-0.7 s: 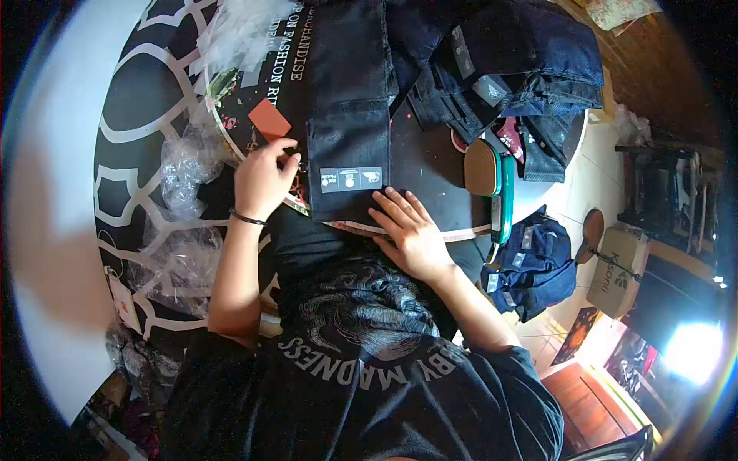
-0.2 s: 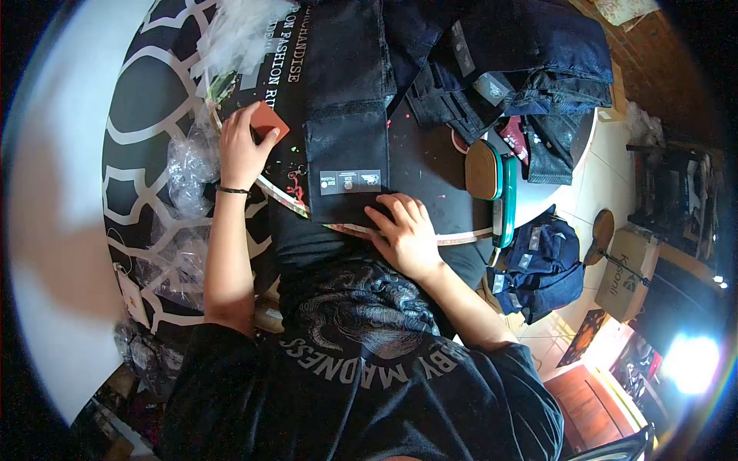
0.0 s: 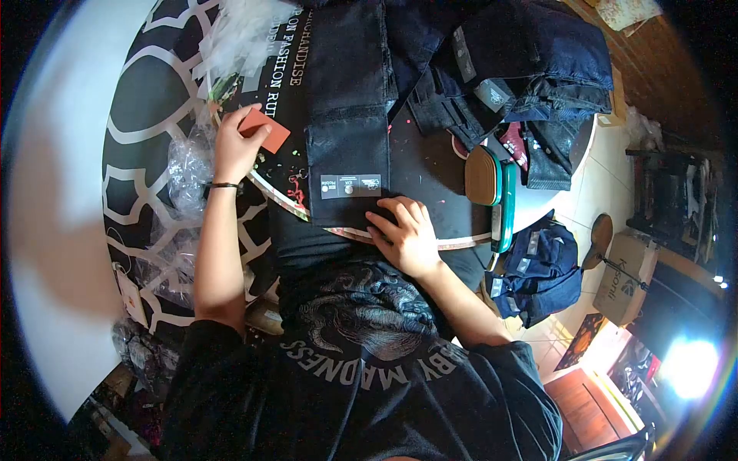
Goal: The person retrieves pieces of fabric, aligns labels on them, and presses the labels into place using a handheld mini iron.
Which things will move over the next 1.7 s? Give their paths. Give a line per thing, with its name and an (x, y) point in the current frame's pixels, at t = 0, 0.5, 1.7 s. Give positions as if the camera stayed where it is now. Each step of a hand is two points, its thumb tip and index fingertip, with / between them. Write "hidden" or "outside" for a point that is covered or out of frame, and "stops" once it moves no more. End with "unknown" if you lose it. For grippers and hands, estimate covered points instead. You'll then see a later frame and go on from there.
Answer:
small orange card: (265, 130) (265, 210) hidden
left hand: (266, 130)/(254, 108) (249, 205)/(255, 193) (331, 201)/(332, 185)
right hand: (376, 231)/(373, 215) (377, 210)/(379, 203) (379, 232)/(377, 223)

